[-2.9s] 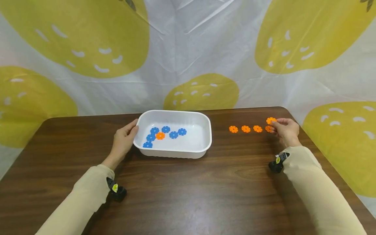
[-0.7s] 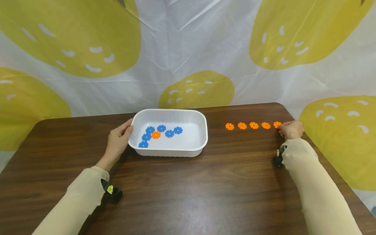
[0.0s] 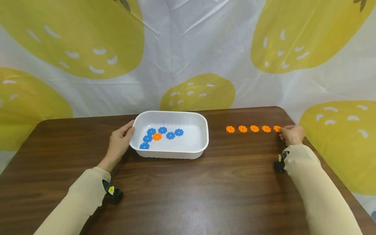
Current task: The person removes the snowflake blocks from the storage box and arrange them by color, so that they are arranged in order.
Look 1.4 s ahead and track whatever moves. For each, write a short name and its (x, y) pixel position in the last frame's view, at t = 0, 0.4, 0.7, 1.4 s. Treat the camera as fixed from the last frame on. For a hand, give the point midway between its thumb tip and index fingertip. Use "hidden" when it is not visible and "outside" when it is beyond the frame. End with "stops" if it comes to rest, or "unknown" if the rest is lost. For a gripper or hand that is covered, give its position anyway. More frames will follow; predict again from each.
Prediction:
right hand: (276, 129) (268, 125) (253, 120) (212, 118)

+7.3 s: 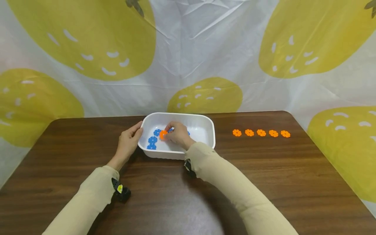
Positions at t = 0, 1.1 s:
orange snowflake block: (164, 135) (176, 126)
right hand: (169, 134) (180, 126)

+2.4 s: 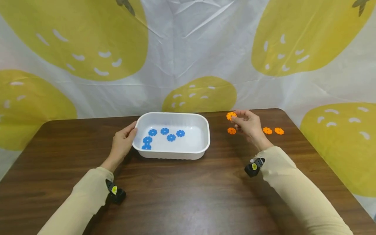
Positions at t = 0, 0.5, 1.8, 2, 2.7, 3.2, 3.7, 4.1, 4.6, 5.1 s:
orange snowflake block: (231, 116) (261, 119) (291, 129) stops
right hand: (233, 115) (260, 119) (287, 128) (287, 129) (286, 131) (287, 132) (288, 132) (286, 129) (263, 116) (226, 112)

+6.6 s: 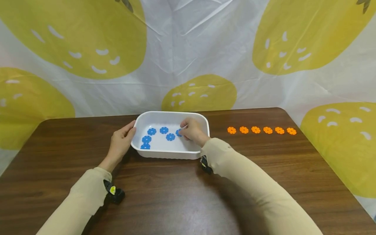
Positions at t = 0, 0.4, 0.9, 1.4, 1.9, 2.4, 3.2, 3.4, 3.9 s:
blue snowflake block: hidden (179, 133) (179, 132) (179, 132) (180, 132) (180, 133) (180, 125) (187, 121) (227, 129)

